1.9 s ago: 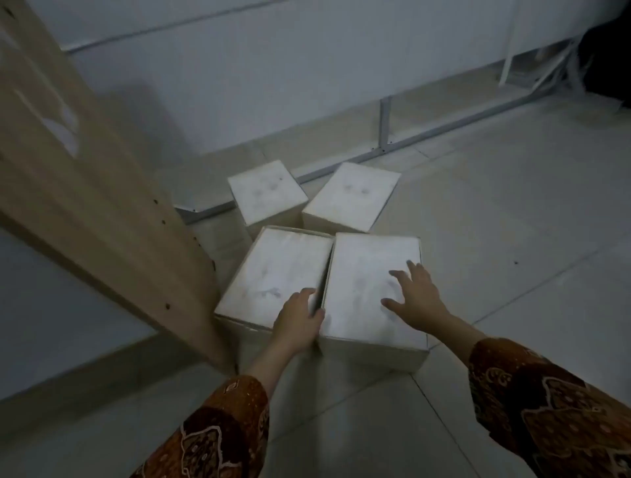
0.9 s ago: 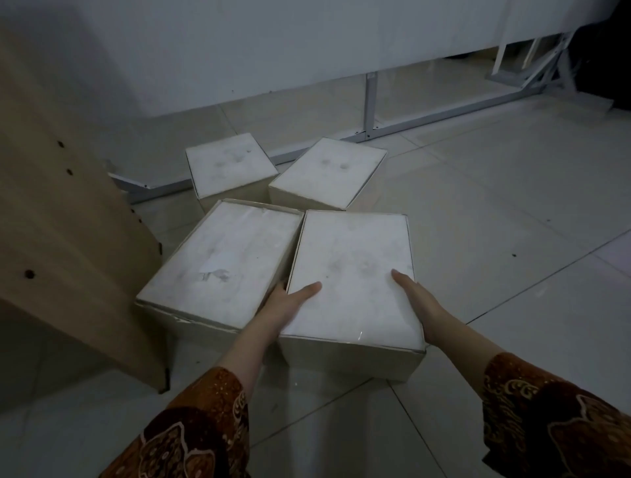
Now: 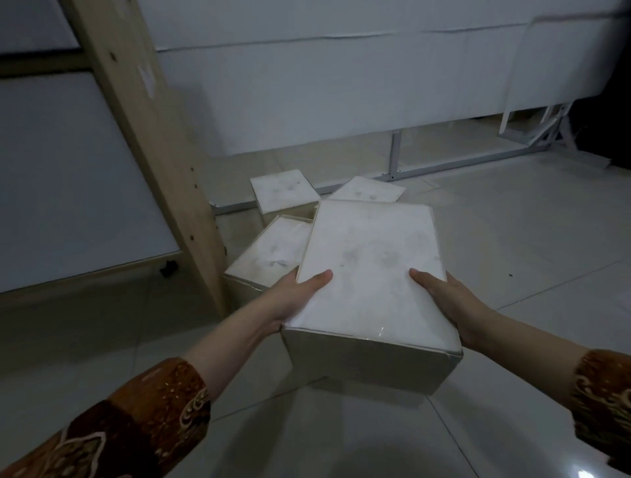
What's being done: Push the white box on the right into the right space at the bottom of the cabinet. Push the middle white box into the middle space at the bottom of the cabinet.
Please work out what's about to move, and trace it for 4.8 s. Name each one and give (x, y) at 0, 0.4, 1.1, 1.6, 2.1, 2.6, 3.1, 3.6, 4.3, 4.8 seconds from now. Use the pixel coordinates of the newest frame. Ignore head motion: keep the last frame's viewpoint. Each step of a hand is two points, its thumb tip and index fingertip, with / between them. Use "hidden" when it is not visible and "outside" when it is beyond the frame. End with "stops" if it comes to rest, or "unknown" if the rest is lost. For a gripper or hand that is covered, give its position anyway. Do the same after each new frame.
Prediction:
white cardboard box: (373, 281) (289, 320) (133, 427) (154, 370) (149, 357) (164, 321) (172, 303) (160, 305) stops
white cardboard box with torn lid: (271, 258) (271, 258) (271, 258) (271, 258) (271, 258) (271, 258) (271, 258) (271, 258) (287, 263) (294, 271)
left hand: (331, 270)/(330, 270) (234, 322)/(237, 316) (62, 456)/(90, 448) (104, 383)/(107, 374) (140, 435)/(117, 381) (135, 379)/(130, 331) (146, 348)/(139, 304) (173, 343)/(172, 331) (254, 271)/(240, 259) (266, 265)/(239, 271)
right hand: (413, 267)/(411, 263) (333, 296)/(329, 289) (162, 378)/(165, 376) (182, 338)/(195, 330) (137, 436)/(146, 390) (174, 375)/(166, 349) (199, 344)/(170, 314) (209, 349)/(196, 334) (292, 286)/(317, 272) (320, 270)/(330, 269)

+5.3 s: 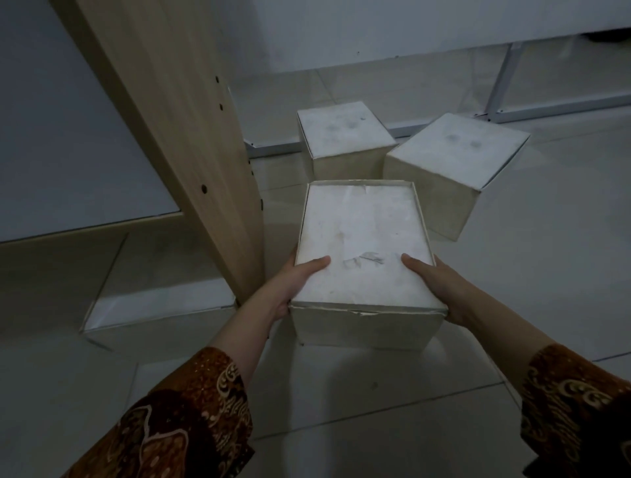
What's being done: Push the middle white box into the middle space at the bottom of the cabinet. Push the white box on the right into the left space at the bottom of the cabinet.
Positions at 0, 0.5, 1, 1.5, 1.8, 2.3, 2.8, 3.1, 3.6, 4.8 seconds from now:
white cardboard box with torn lid: (365, 256) (387, 349) outside outside outside (47, 379) (62, 349) (84, 301) (96, 278) (61, 294)
left hand: (331, 258)/(319, 254) (325, 342)/(327, 331) outside outside outside outside outside outside (26, 355)/(9, 308) (334, 296)/(327, 255)
right hand: (400, 256)/(401, 250) (442, 335)/(441, 342) outside outside outside/(2, 402) outside/(23, 398) outside/(23, 412) (37, 379)/(16, 340) (66, 342)/(36, 309) (396, 275)/(397, 253)

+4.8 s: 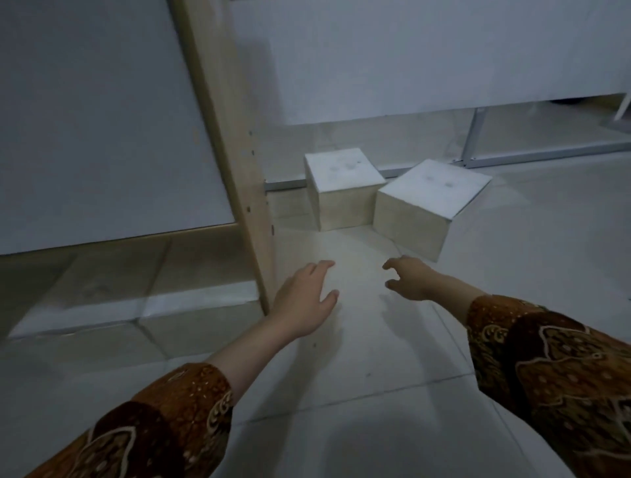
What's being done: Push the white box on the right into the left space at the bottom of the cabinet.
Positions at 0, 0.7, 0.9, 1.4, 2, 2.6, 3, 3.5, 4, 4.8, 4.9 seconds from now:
white cardboard box: (431, 202) (427, 204) (429, 221) (423, 245) (412, 260) (381, 282) (390, 285) (394, 319) (358, 350) (103, 383) (89, 398)
left hand: (338, 288)/(333, 261) (388, 238)/(379, 234) (400, 228)/(383, 228) (392, 237)/(389, 232) (367, 247)/(365, 235) (322, 275)/(322, 266) (341, 271)/(329, 267) (346, 319)/(331, 303) (250, 397)/(250, 357) outside outside
right hand: (385, 280)/(386, 265) (437, 237)/(431, 227) (420, 257)/(415, 244) (466, 225)/(482, 214) (463, 248)/(490, 254) (458, 262)/(464, 260) (441, 252)/(439, 258) (455, 299)/(451, 299) (420, 367)/(417, 356) (16, 405)/(63, 375) outside/(41, 393)

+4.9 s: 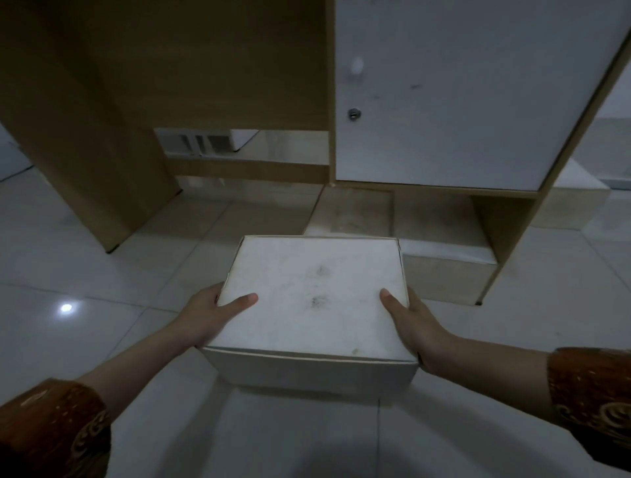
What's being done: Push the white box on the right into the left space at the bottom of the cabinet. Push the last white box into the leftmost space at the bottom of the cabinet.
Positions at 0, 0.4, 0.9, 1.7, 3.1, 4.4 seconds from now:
white cardboard box: (314, 304) (246, 290) (243, 281) (234, 281) (244, 221) (302, 220)
left hand: (254, 293)/(251, 287) (226, 274)/(217, 268) (211, 274)/(210, 268) (224, 271)/(216, 262) (260, 262)/(255, 224) (494, 265)/(498, 242)
right hand: (382, 287)/(384, 278) (320, 297)/(334, 291) (323, 269)/(346, 261) (299, 300)/(320, 301) (279, 271)/(284, 246) (512, 305)/(499, 292)

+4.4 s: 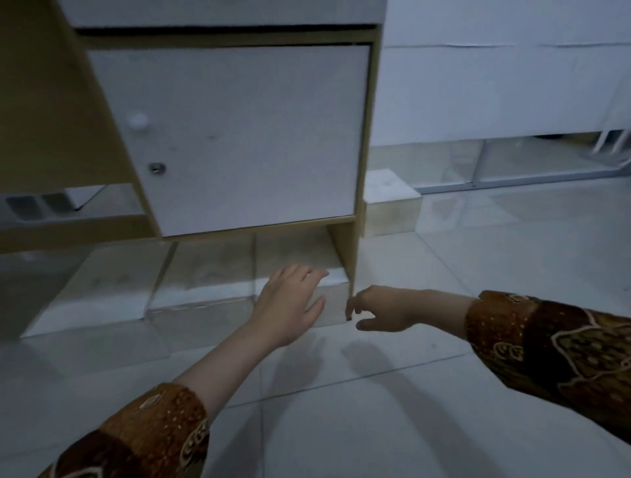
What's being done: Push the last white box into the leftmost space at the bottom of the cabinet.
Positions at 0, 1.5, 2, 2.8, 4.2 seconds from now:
white cardboard box: (389, 199) (397, 183) (393, 183) (412, 195) (459, 254)
left hand: (325, 293)/(327, 269) (384, 223)/(377, 217) (378, 204)/(372, 204) (386, 228)/(376, 227) (405, 282)/(393, 284)
right hand: (355, 322)/(347, 311) (404, 213)/(398, 205) (401, 208)/(407, 193) (422, 220)/(423, 216) (470, 277)/(479, 277)

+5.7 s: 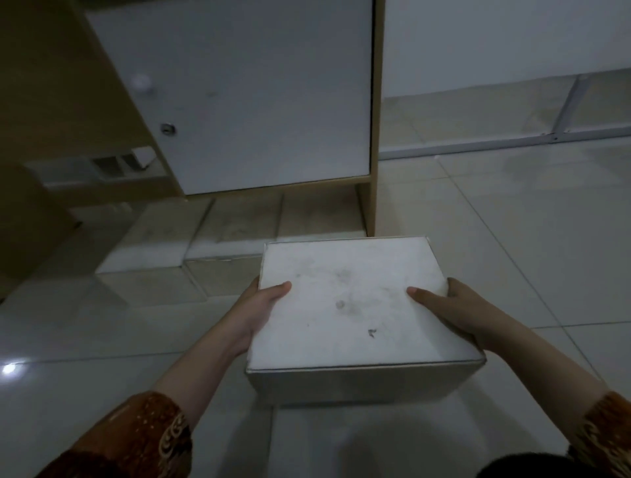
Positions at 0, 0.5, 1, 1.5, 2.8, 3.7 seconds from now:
white cardboard box: (357, 313) (210, 301) (51, 306) outside (67, 267) (66, 249)
left hand: (292, 288)/(295, 280) (132, 282)/(145, 288) outside/(5, 287) outside (51, 290)/(35, 316) (67, 274)/(63, 283)
right hand: (405, 285)/(423, 289) (261, 264)/(286, 266) (101, 271)/(125, 273) outside/(52, 258) (78, 250)/(86, 236) (88, 292)/(75, 265)

